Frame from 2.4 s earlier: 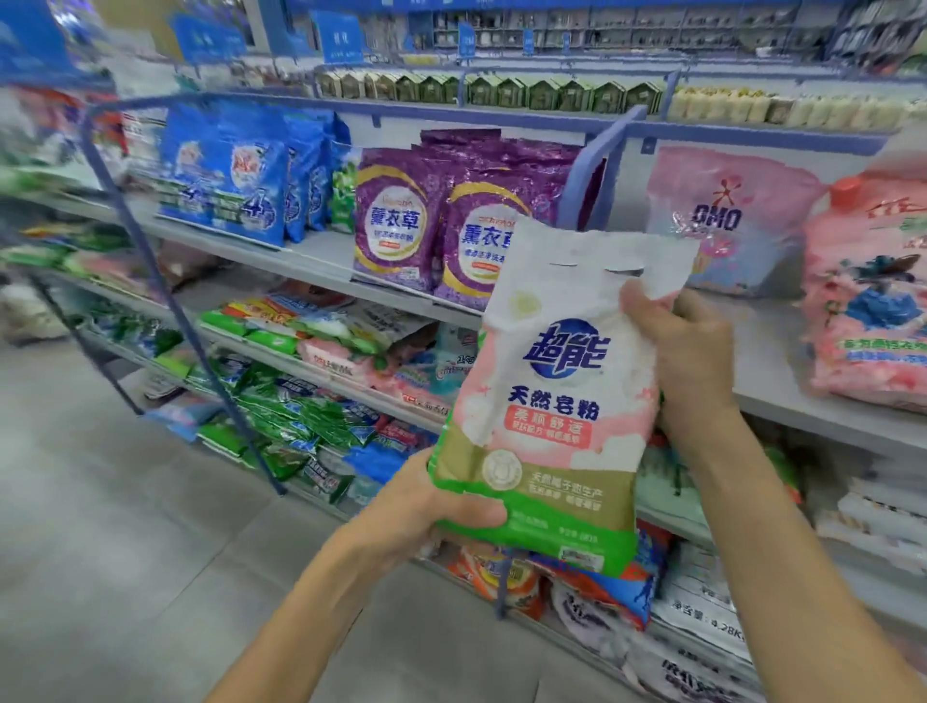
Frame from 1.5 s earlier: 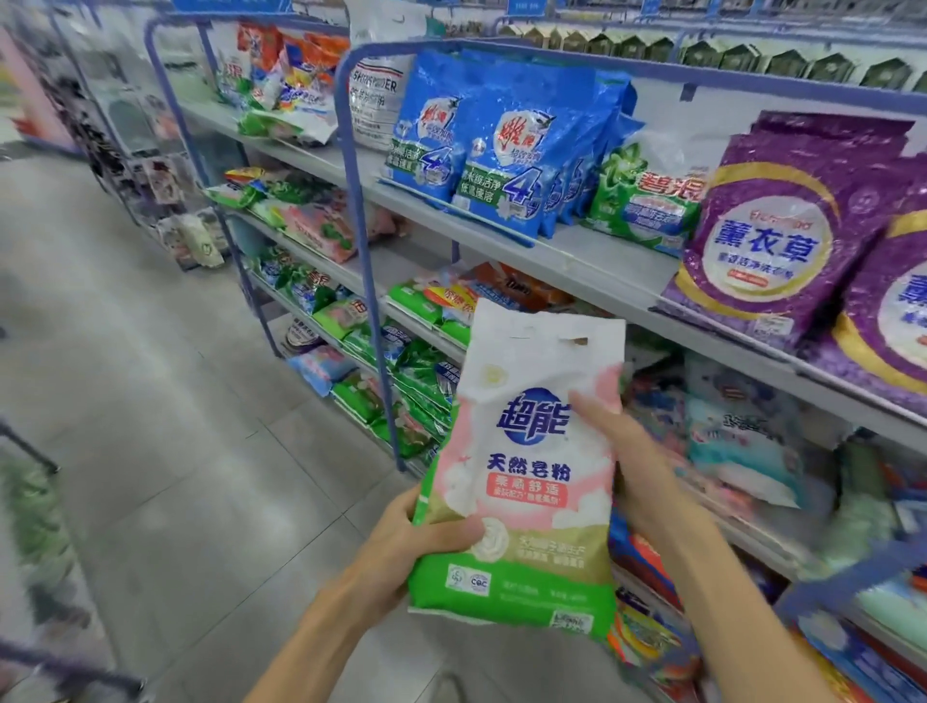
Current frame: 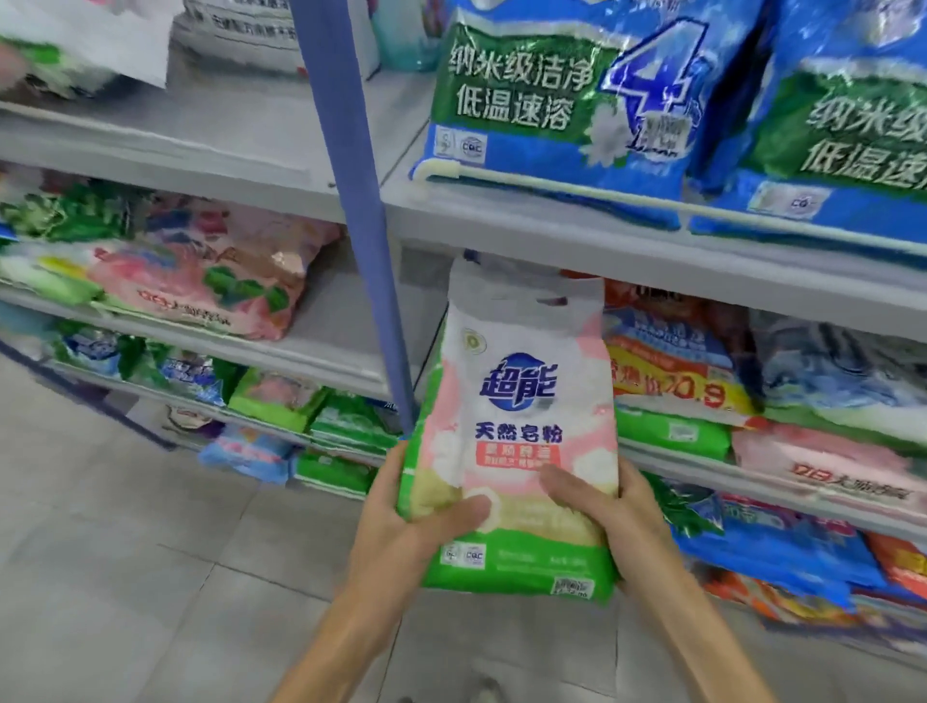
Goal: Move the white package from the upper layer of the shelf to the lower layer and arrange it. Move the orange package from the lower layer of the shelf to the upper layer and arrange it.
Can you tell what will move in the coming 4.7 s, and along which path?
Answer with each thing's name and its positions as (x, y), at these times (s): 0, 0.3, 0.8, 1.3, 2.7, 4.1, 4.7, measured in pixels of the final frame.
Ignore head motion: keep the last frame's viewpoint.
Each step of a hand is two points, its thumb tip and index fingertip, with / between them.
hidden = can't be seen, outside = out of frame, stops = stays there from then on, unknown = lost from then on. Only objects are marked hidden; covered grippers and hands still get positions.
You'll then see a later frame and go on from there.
white and green soap powder bag: (517, 432) (492, 341) (454, 312) (455, 312) (478, 327) hidden hidden
orange OMO detergent bag: (671, 359) (671, 359) (671, 359) (671, 359) (611, 428) outside outside
left hand: (491, 519)/(449, 439) (474, 347)/(444, 310) (472, 331)/(461, 299) (468, 333)/(461, 311) (608, 379)/(587, 414) unknown
right hand: (538, 492)/(550, 445) (527, 349)/(538, 328) (477, 296)/(481, 286) (519, 368)/(520, 342) (664, 442)/(646, 423) outside outside

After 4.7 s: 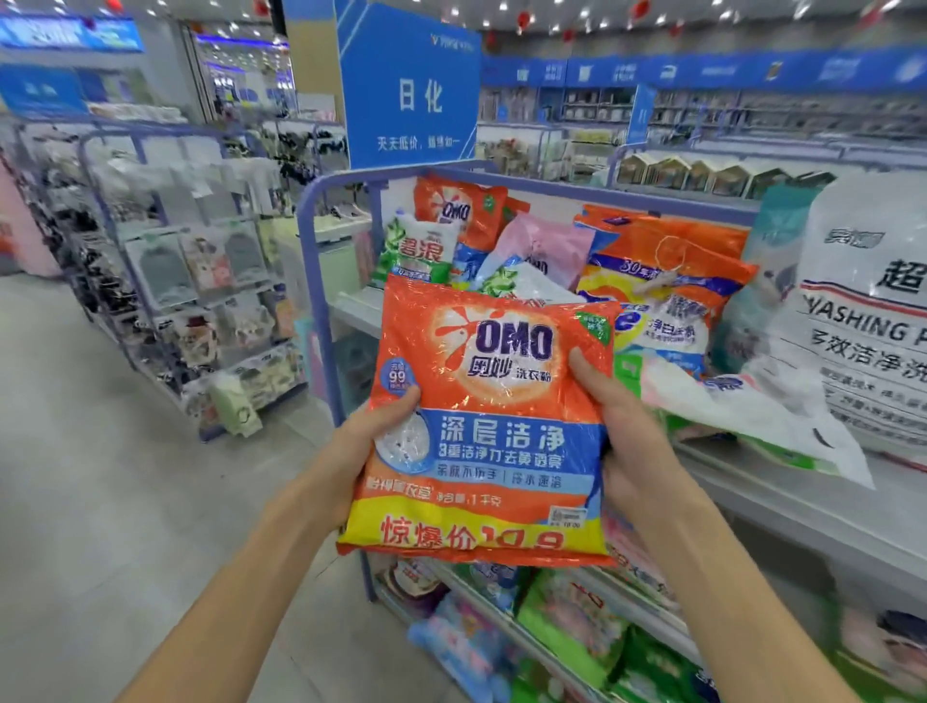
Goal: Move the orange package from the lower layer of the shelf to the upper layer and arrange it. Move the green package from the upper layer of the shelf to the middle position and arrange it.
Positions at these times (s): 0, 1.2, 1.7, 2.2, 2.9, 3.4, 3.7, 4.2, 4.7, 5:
orange OMO detergent bag: (485, 428) (485, 293) (490, 308) (483, 303) (473, 288) stops
green and white Ariel detergent bag: (417, 251) (417, 251) (417, 256) (419, 259) (387, 223) (444, 258) (519, 323) outside hidden hidden
left hand: (432, 395)/(441, 397) (461, 268)/(463, 266) (412, 256)/(400, 238) (412, 262)/(381, 264) (379, 216)/(355, 215) (418, 212)/(434, 225) (493, 286)/(515, 298) outside unknown
right hand: (564, 353)/(547, 358) (513, 242)/(512, 246) (515, 255)/(528, 266) (499, 259)/(539, 241) (400, 253)/(432, 243) (461, 252)/(471, 256) (557, 303)/(581, 325) outside unknown

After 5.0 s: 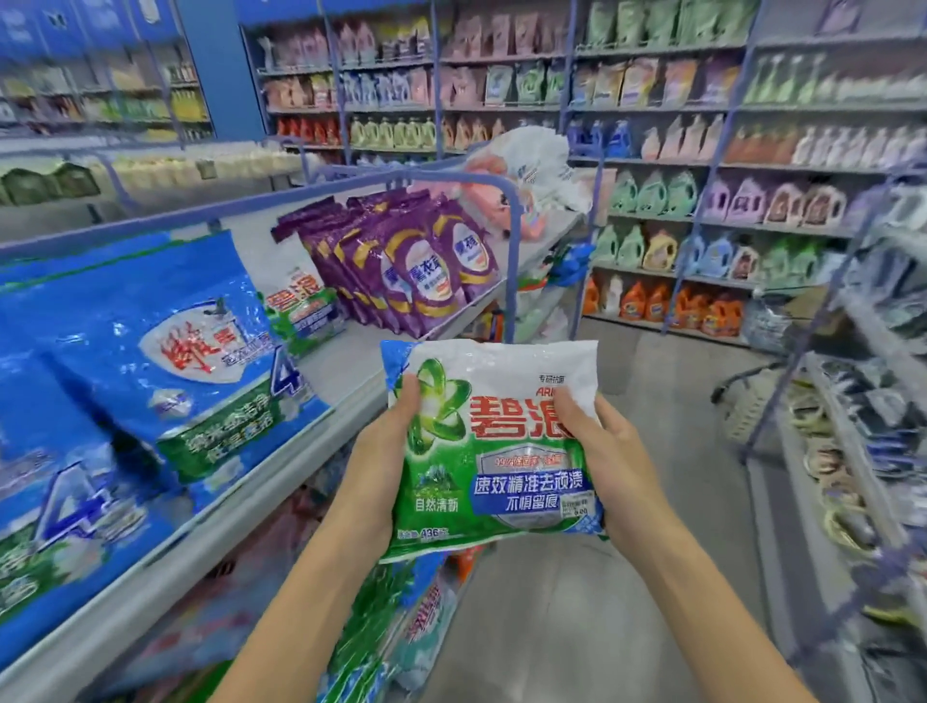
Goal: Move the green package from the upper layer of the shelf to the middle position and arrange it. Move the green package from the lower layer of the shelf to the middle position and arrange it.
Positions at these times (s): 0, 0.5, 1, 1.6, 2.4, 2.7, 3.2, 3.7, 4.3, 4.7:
green and white Ariel detergent bag: (492, 446) (418, 308) (315, 302) stops
left hand: (422, 381)/(467, 406) (360, 274)/(329, 290) (250, 288)/(226, 302) (318, 356)/(266, 343) (363, 378)/(325, 368) (325, 512)/(262, 529) unknown
right hand: (552, 391)/(542, 388) (441, 272)/(438, 270) (329, 272)/(322, 273) (343, 344)/(342, 299) (375, 353)/(348, 339) (366, 442)/(318, 433) outside unknown

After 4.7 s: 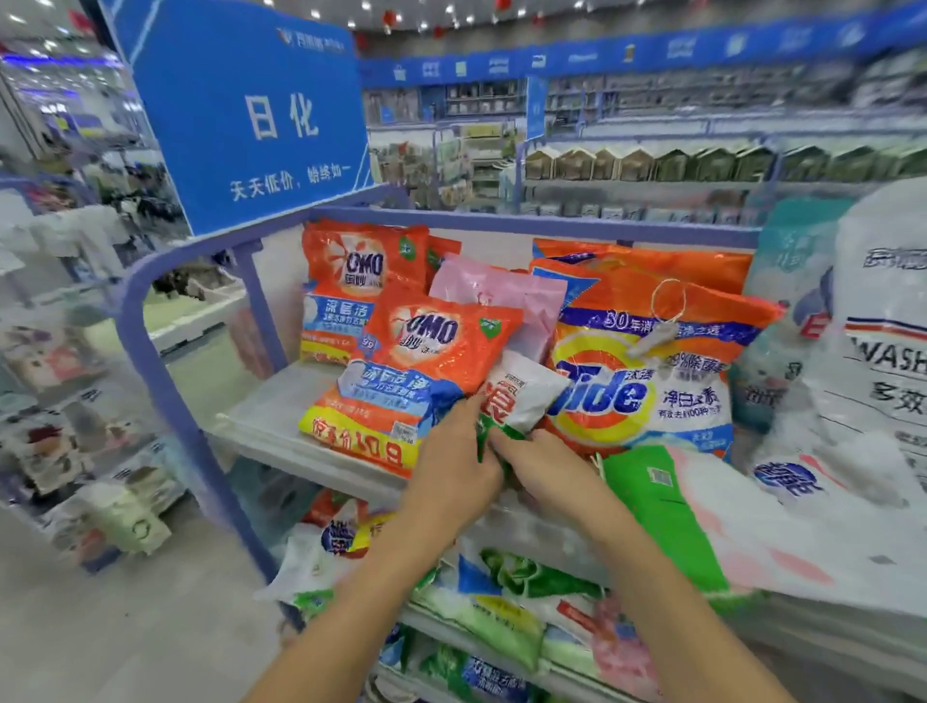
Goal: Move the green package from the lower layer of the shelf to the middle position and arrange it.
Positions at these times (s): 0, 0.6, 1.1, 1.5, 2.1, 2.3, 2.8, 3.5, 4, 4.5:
green and white Ariel detergent bag: (510, 406) (491, 408) (578, 413) (896, 572) hidden hidden hidden outside outside outside
left hand: (489, 440)/(485, 385) (468, 409)/(446, 381) (532, 452)/(533, 409) outside/(806, 510) unknown
right hand: (487, 428)/(487, 448) (505, 391)/(508, 385) (642, 389)/(647, 365) outside unknown

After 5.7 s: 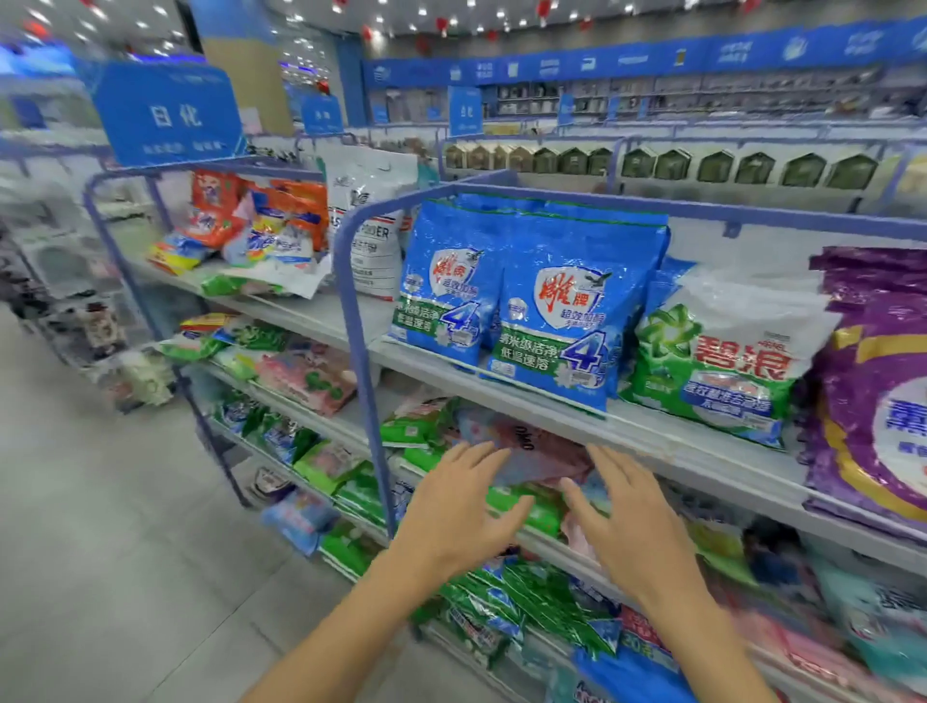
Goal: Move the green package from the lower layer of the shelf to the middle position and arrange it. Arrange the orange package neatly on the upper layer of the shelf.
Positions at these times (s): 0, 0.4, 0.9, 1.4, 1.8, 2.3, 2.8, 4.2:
orange OMO detergent bag: (196, 241) (196, 241) (196, 241) (196, 241) (196, 241) (196, 241) (193, 242) (191, 217)
left hand: (532, 492)/(509, 436) (298, 488)/(284, 450) (127, 444)/(127, 408) (128, 367)/(129, 347) (122, 300)/(120, 285) (132, 249)/(135, 238) (171, 228)/(181, 243) (177, 170)/(189, 178)
right hand: (565, 479)/(592, 436) (364, 459)/(388, 427) (191, 407)/(230, 386) (173, 331)/(200, 319) (144, 273)/(170, 263) (155, 240)/(181, 237) (171, 236)/(192, 248) (199, 193)/(212, 198)

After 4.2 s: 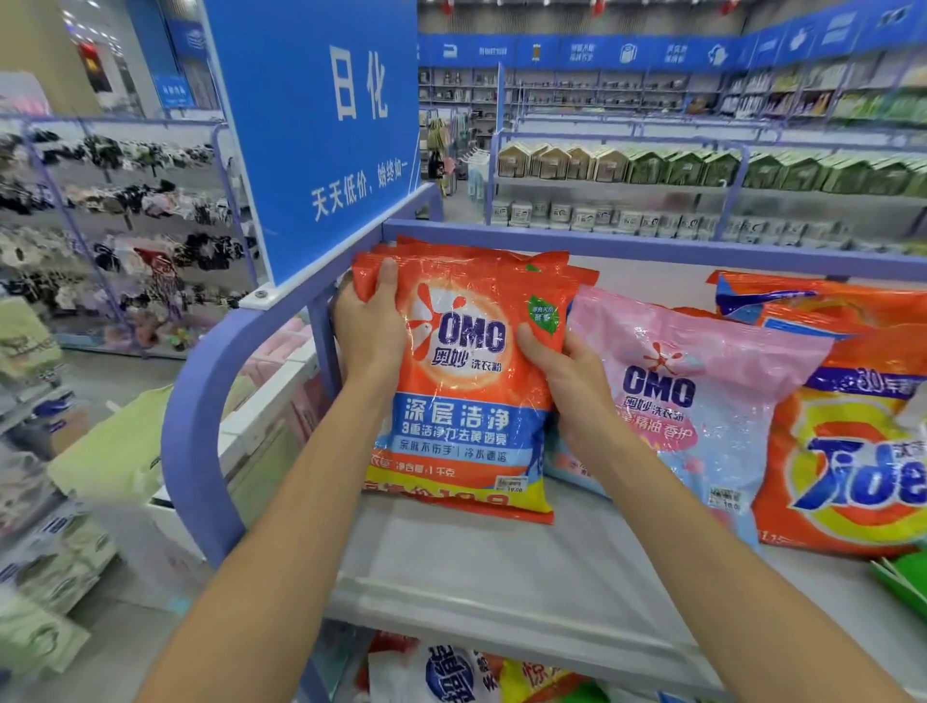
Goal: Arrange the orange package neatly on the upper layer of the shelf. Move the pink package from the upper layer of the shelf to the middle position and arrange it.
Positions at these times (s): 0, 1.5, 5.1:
left hand: (384, 255)/(395, 269) (620, 445)/(608, 376) unknown
right hand: (515, 327)/(517, 326) (662, 489)/(725, 470) unknown

